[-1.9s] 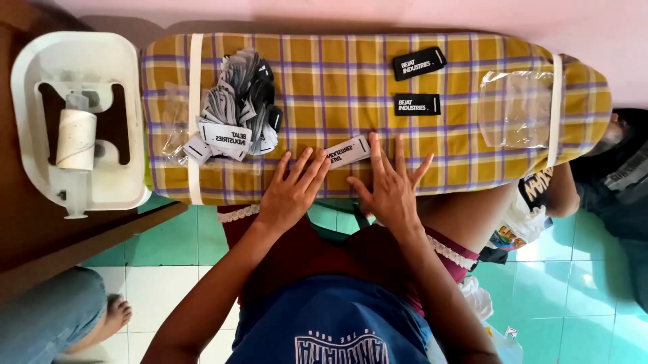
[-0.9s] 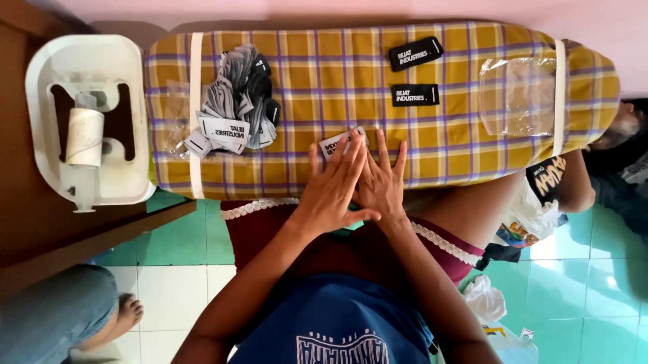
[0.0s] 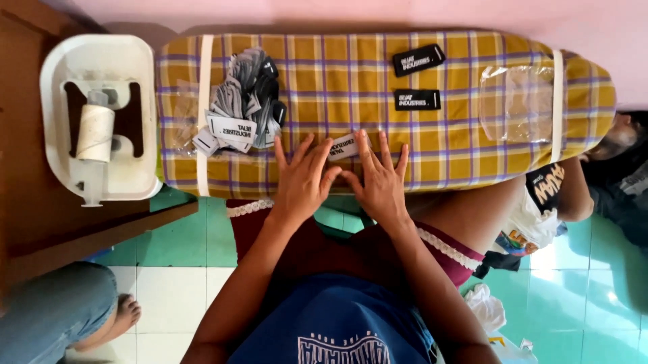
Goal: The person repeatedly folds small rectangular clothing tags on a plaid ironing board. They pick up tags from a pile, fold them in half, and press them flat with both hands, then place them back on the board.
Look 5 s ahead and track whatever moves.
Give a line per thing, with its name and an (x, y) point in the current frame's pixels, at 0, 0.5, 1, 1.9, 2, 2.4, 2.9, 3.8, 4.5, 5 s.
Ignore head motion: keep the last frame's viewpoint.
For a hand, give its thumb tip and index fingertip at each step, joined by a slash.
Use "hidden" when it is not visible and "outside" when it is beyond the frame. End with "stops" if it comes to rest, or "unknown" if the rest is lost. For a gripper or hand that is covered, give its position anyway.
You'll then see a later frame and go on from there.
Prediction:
black and white clothing tag: (344, 148) (346, 146) (353, 151) (351, 154) (352, 156) (367, 148) (416, 101) stops
left hand: (344, 170)/(332, 140) (329, 149)/(334, 140) (339, 154)/(339, 162) (351, 167)/(345, 161) (351, 167)/(345, 161) (346, 165)/(342, 147) (342, 159)/(337, 151) (253, 148)/(234, 127) (253, 135)/(248, 133) (241, 137)/(239, 135)
right hand: (338, 174)/(360, 131) (360, 144)/(349, 132) (371, 153)/(358, 154) (354, 152)/(361, 141) (361, 149)/(362, 141) (383, 150)/(382, 138) (431, 97)/(433, 83) (426, 99)/(432, 89) (425, 100)/(430, 91) (426, 101)/(435, 83)

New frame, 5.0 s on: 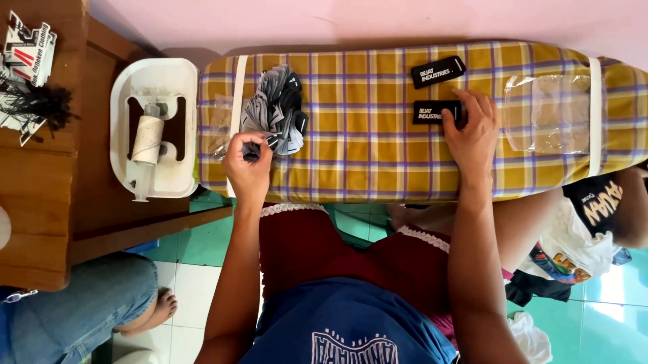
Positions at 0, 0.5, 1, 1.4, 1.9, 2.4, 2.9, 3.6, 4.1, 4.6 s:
black and white clothing tag: (254, 149) (250, 143) (250, 146) (332, 156) (372, 159) (367, 154) (371, 156) stops
left hand: (265, 143)/(263, 142) (265, 137)/(256, 136) (230, 135)/(229, 133) (326, 153)/(331, 165) (357, 164)/(364, 148) (357, 176)/(360, 146) (360, 180)/(365, 150) (358, 179)/(365, 150) (360, 157)/(360, 152) (368, 181)/(367, 168)
right hand: (445, 111)/(454, 93) (445, 114)/(462, 84) (445, 112)/(468, 81) (424, 124)/(429, 106) (381, 160)/(384, 142) (358, 174)/(382, 144) (370, 177)/(401, 147) (378, 176)/(401, 144) (384, 165)/(389, 148) (392, 162)/(388, 163)

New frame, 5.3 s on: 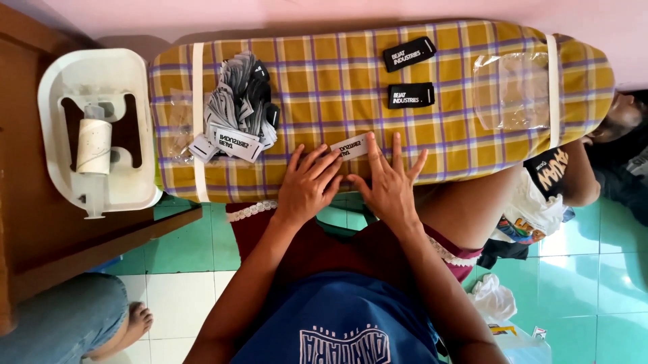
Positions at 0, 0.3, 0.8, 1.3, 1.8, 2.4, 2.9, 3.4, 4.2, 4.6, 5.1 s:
left hand: (343, 174)/(343, 158) (343, 174)/(341, 161) (367, 180)/(353, 139) (371, 187)/(337, 137) (350, 170)/(338, 136) (346, 164)/(341, 126) (344, 165)/(344, 129) (343, 166)/(338, 128) (345, 165)/(338, 127) (344, 166)/(332, 125) (346, 165)/(338, 129)
right hand: (345, 177)/(370, 134) (327, 186)/(339, 142) (346, 174)/(366, 132) (355, 167)/(371, 131) (351, 160)/(350, 134) (365, 162)/(366, 131) (358, 160)/(367, 130) (348, 160)/(357, 129) (352, 161)/(366, 130) (353, 163)/(377, 126) (352, 164)/(365, 132)

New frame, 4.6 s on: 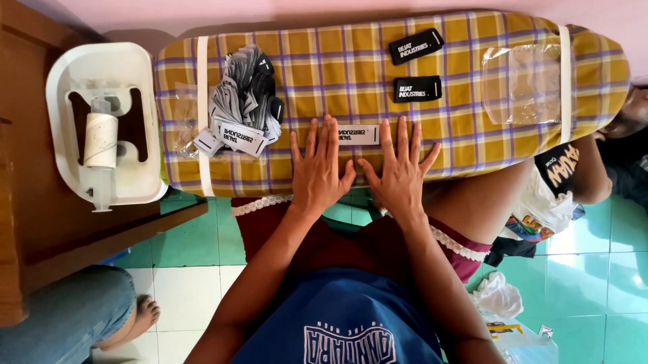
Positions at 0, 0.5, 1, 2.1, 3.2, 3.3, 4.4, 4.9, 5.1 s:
black and white clothing tag: (242, 139) (242, 139) (242, 139) (283, 152) (354, 137) stops
left hand: (349, 162)/(336, 119) (350, 160)/(342, 124) (288, 164)/(281, 150) (286, 154)/(289, 158) (347, 152)/(339, 117) (349, 153)/(340, 116) (343, 145)/(348, 133) (339, 140)/(345, 132) (339, 141)/(346, 132)
right hand: (357, 158)/(382, 121) (356, 159)/(370, 127) (358, 158)/(390, 121) (355, 166)/(366, 141) (365, 137)/(361, 119) (364, 135)/(361, 118) (367, 145)/(367, 125) (368, 141)/(367, 130) (367, 143)/(366, 132)

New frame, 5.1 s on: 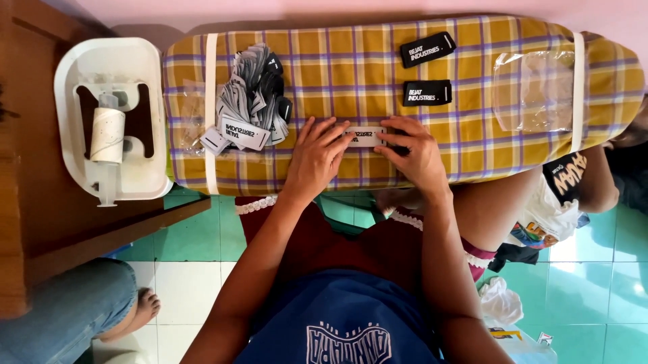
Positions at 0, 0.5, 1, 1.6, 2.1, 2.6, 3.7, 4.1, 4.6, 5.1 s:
left hand: (348, 142)/(355, 133) (369, 156)/(369, 120) (368, 166)/(348, 127) (361, 167)/(347, 126) (362, 165)/(348, 127) (352, 131)/(346, 119) (342, 169)/(341, 165) (335, 172)/(339, 141) (344, 169)/(339, 144) (344, 158)/(343, 138)
right hand: (376, 145)/(375, 134) (376, 143)/(374, 130) (376, 144)/(375, 133) (353, 155)/(353, 128) (359, 162)/(380, 128) (377, 135)/(385, 124) (386, 160)/(376, 158) (335, 179)/(348, 141) (356, 177)/(373, 142) (358, 160)/(358, 139)

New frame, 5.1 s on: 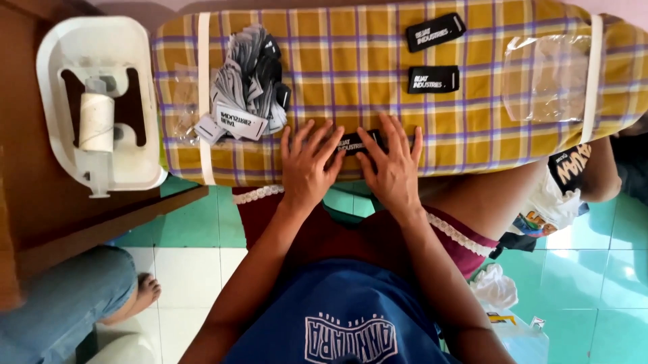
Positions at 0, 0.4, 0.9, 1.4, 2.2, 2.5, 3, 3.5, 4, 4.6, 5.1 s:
black and white clothing tag: (357, 143) (357, 144) (357, 151) (355, 152) (355, 149) (353, 150) (352, 150) (363, 145) (433, 79) (429, 82) (427, 82)
left hand: (343, 148)/(343, 128) (349, 152)/(343, 137) (346, 149)/(337, 148) (346, 153)/(339, 150) (345, 153)/(346, 139) (345, 153)/(346, 133) (344, 156)/(339, 141) (344, 151)/(337, 148) stops
right hand: (358, 151)/(359, 129) (374, 149)/(375, 131) (371, 148)/(378, 147) (369, 151)/(377, 148) (335, 180)/(353, 138) (352, 175)/(372, 139) (364, 151)/(369, 134) (377, 141)/(370, 137) (451, 77)/(447, 65) (418, 99)/(428, 71) (416, 82)/(423, 68)

